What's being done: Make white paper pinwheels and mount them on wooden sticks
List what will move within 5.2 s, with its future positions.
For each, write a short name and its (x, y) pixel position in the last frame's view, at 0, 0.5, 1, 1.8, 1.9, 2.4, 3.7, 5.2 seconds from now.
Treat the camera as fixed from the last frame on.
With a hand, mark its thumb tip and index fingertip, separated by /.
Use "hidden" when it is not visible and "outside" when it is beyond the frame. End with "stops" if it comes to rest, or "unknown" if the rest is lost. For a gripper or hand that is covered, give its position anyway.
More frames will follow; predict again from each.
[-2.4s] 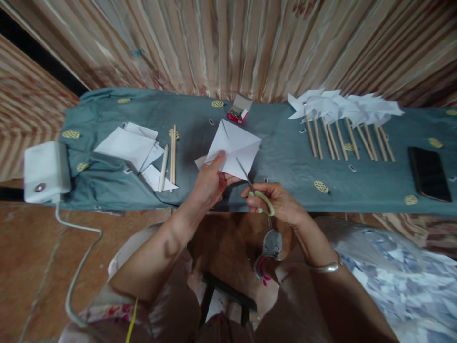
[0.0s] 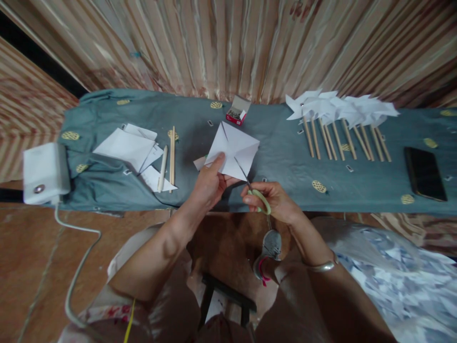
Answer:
white paper square with diagonal slits: (232, 152) (221, 145) (242, 167) (239, 153) (237, 152) (220, 143) (220, 147) (223, 149)
green-handled scissors: (251, 189) (257, 187) (287, 163) (272, 158) (270, 158) (254, 170) (246, 191) (246, 190)
left hand: (225, 154)/(231, 153) (215, 147)/(220, 145) (237, 162)/(237, 162) (244, 157)/(242, 156) (237, 156)/(237, 151) (221, 145)/(227, 146) (218, 148)/(224, 143) (221, 153)/(230, 147)
right hand: (239, 202)/(245, 202) (255, 205)/(254, 205) (270, 174)/(269, 171) (255, 163)/(260, 159) (252, 164)/(256, 160) (239, 175)/(241, 177) (236, 205)/(237, 205) (237, 206)/(239, 204)

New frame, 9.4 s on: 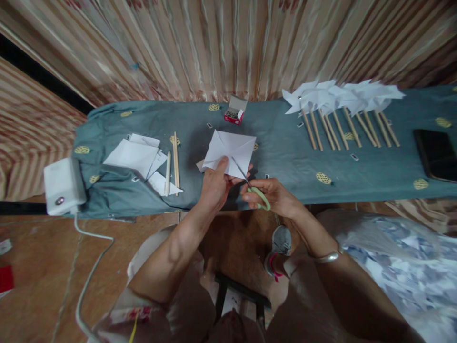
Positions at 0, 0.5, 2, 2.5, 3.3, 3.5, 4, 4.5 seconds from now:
white paper square with diagonal slits: (231, 154) (231, 154) (247, 166) stops
green-handled scissors: (251, 187) (250, 186) (282, 159) (284, 157) (285, 155) stops
left hand: (227, 157)/(233, 149) (227, 156)/(234, 149) (244, 166)/(253, 164) (253, 177)/(261, 179) (252, 181)/(254, 186) (237, 170)/(236, 172) (206, 170)/(203, 155) (211, 164)/(209, 158)
right hand: (240, 202)/(245, 200) (240, 200)/(245, 199) (284, 166)/(291, 158) (284, 162)/(292, 157) stops

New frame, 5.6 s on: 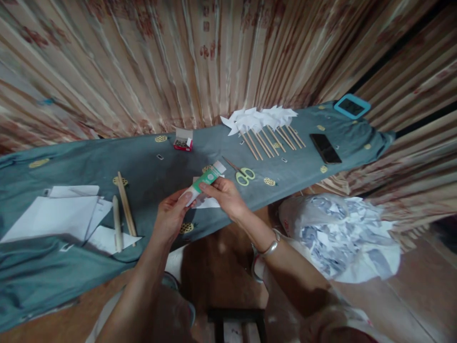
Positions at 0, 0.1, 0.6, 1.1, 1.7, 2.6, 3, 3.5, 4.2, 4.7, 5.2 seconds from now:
green and white glue stick: (206, 180) (212, 177) (231, 173) (231, 175) (231, 172) (221, 172) (218, 174) (217, 173) (222, 170) (217, 173) (214, 175)
white glue stick cap: (190, 195) (183, 198) (167, 198) stops
left hand: (193, 192)/(193, 193) (190, 191)/(189, 190) (175, 199)/(173, 185) (210, 212)/(210, 194) (220, 216)/(218, 199) (222, 217)/(219, 199) (222, 217)/(218, 200) (222, 216)/(218, 199) (221, 212)/(217, 195) (221, 212)/(218, 197) (221, 213)/(216, 201)
right hand: (198, 184)/(200, 187) (205, 177)/(207, 183) (228, 165)/(227, 173) (229, 168)/(227, 176) (220, 177)/(224, 180) (208, 189)/(217, 185) (206, 191)/(214, 186) (205, 190)/(212, 184) (208, 188)/(216, 182) (204, 190)/(212, 184) (203, 192)/(209, 187)

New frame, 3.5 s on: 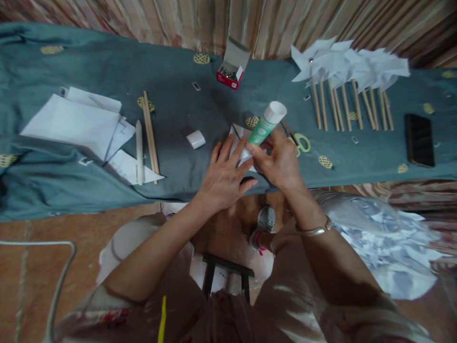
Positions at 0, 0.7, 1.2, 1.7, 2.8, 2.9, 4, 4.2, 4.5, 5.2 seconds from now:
green and white glue stick: (266, 126) (277, 123) (267, 125) (260, 127) (269, 131) (269, 131) (261, 128) (259, 129) (259, 131) (266, 132)
right hand: (247, 143)/(254, 139) (253, 140)/(261, 138) (246, 142)/(255, 139) (242, 145)/(250, 142) (251, 151)/(257, 144) (251, 151)/(257, 144) (244, 146)/(248, 138) (243, 148)/(247, 140) (243, 150)/(247, 142) (249, 153)/(255, 144)

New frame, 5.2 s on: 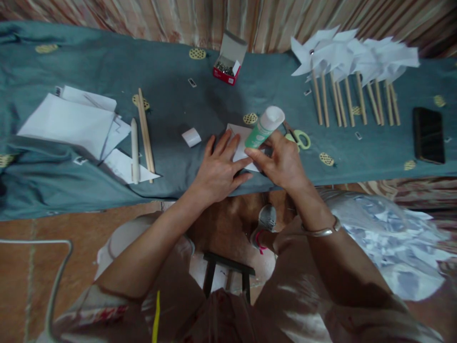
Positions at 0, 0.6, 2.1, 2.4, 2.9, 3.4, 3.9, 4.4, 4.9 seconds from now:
green and white glue stick: (264, 129) (266, 123) (267, 125) (311, 108) (303, 112) (277, 123) (265, 131) (260, 132) (243, 139)
white glue stick cap: (191, 137) (191, 137) (191, 137) (191, 137) (190, 138) (224, 142) (229, 143) (231, 145) (216, 153)
left hand: (249, 175)/(251, 161) (249, 175)/(252, 160) (249, 177)/(251, 160) (249, 174)/(252, 156) (191, 145)/(191, 127) (227, 153)/(225, 134) (231, 155)/(229, 135) (232, 155)/(230, 135) (234, 156)/(228, 140)
right hand: (246, 150)/(252, 141) (246, 145)/(253, 137) (248, 145)/(256, 139) (286, 113)/(287, 119) (301, 108)/(289, 119) (276, 123)/(269, 128) (269, 128)/(265, 131) (259, 132)/(256, 134) (240, 141)/(239, 145)

